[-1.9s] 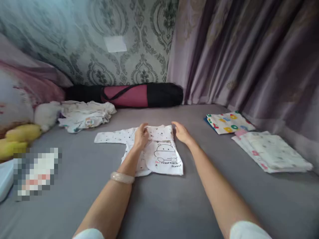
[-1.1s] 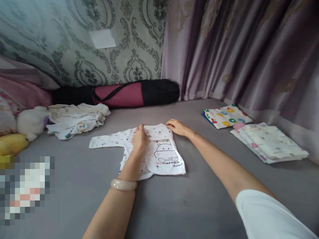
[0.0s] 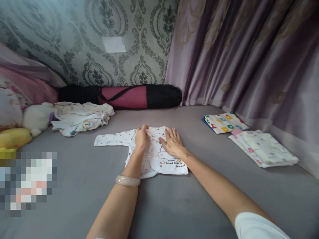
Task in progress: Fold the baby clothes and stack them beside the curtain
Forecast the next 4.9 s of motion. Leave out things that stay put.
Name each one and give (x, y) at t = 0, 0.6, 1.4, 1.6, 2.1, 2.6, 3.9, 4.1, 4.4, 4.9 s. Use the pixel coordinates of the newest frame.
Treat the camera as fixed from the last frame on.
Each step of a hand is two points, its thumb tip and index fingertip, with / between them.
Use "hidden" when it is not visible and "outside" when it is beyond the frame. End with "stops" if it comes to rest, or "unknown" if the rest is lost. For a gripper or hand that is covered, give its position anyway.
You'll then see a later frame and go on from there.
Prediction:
left hand: (144, 134)/(148, 128) (144, 135)/(148, 132) (145, 134)/(147, 132) (151, 132)/(154, 129) (157, 136)/(150, 130) (157, 137)/(145, 131) (99, 140)/(94, 138) (100, 141)/(97, 139) (104, 136)/(102, 137) (98, 132)/(98, 132)
right hand: (160, 137)/(167, 129) (162, 137)/(171, 129) (177, 122)/(174, 123) (183, 126)/(180, 123) (160, 136)/(163, 129) (160, 137)/(166, 129) (136, 142)/(140, 134) unknown

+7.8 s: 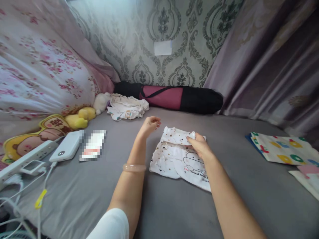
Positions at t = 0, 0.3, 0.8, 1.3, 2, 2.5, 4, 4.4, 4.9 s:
left hand: (159, 123)/(162, 121) (163, 130)/(169, 125) (165, 131)/(169, 127) (164, 127)/(169, 124) (171, 136)/(172, 131) (176, 139)/(170, 131) (146, 163)/(156, 155) (156, 168)/(164, 164) (156, 167)/(164, 162)

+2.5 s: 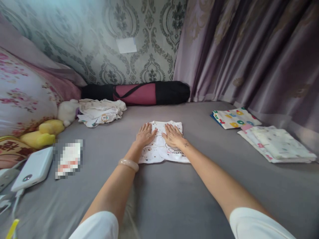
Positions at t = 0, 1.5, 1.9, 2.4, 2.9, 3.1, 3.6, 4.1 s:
left hand: (157, 130)/(151, 124) (132, 157)/(140, 148) (142, 158)/(149, 154) (141, 158)/(149, 152) (214, 153)/(212, 149) (252, 189)/(230, 161) (215, 159)/(237, 177) (200, 143)/(227, 156)
right hand: (163, 133)/(166, 126) (198, 157)/(184, 153) (192, 157)/(182, 155) (196, 157)/(183, 154) (197, 76)/(194, 75) (203, 84)/(200, 84) (231, 74)/(225, 70) (224, 84)/(230, 77)

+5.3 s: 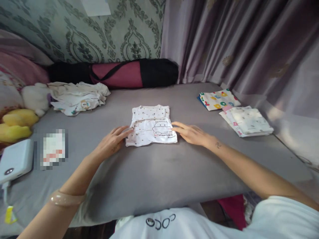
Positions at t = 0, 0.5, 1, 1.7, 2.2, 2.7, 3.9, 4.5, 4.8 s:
white dotted baby shirt: (152, 125) (150, 125) (152, 133) (152, 120) (153, 117) (153, 119) stops
left hand: (122, 138)/(133, 131) (128, 141)/(136, 137) (131, 147)/(138, 145) (134, 112)/(133, 117) (131, 111)/(133, 117) (132, 112)/(130, 112) (148, 121)/(141, 113) (130, 118)/(130, 113) (129, 117)/(130, 114)
right hand: (183, 132)/(171, 130) (179, 133)/(169, 132) (181, 142)/(173, 145) (169, 112)/(169, 114) (172, 108)/(171, 111) (174, 109)/(174, 109) (160, 118)/(164, 110) (160, 118)/(159, 111) (160, 119)/(159, 113)

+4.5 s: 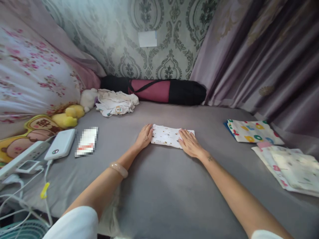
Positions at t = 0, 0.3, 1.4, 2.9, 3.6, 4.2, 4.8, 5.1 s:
white dotted baby shirt: (172, 137) (172, 137) (173, 138) (173, 136) (174, 136) (163, 134) stops
left hand: (152, 130)/(152, 125) (151, 129)/(152, 126) (147, 126)/(151, 126) (172, 136)/(172, 131) (173, 137)/(173, 131) (156, 133)/(159, 130) (153, 130)/(153, 136) (155, 136)/(153, 135)
right hand: (180, 138)/(180, 129) (180, 138)/(179, 131) (151, 134)/(153, 126) (187, 136)/(190, 142) (189, 136)/(190, 136) (162, 130)/(162, 128) (159, 129)/(155, 131) (167, 121)/(167, 114)

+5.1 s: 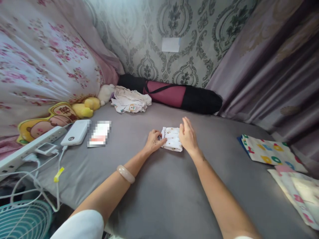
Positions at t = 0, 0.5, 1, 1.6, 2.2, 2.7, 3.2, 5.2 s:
white dotted baby shirt: (172, 139) (171, 138) (172, 139) (172, 139) (173, 139) (185, 130) (185, 139) (272, 149)
left hand: (165, 139)/(163, 138) (159, 132)/(162, 133) (158, 132)/(161, 133) (161, 134)/(161, 136) (164, 135)/(161, 132) (164, 131)/(163, 131) (164, 133)/(162, 132) (168, 136)/(163, 133)
right hand: (181, 126)/(181, 119) (168, 134)/(172, 129) (160, 140)/(164, 131) (162, 151)/(170, 138) (167, 145)/(169, 138) (198, 131)/(189, 131) (189, 137)/(189, 137) (276, 142)/(281, 140)

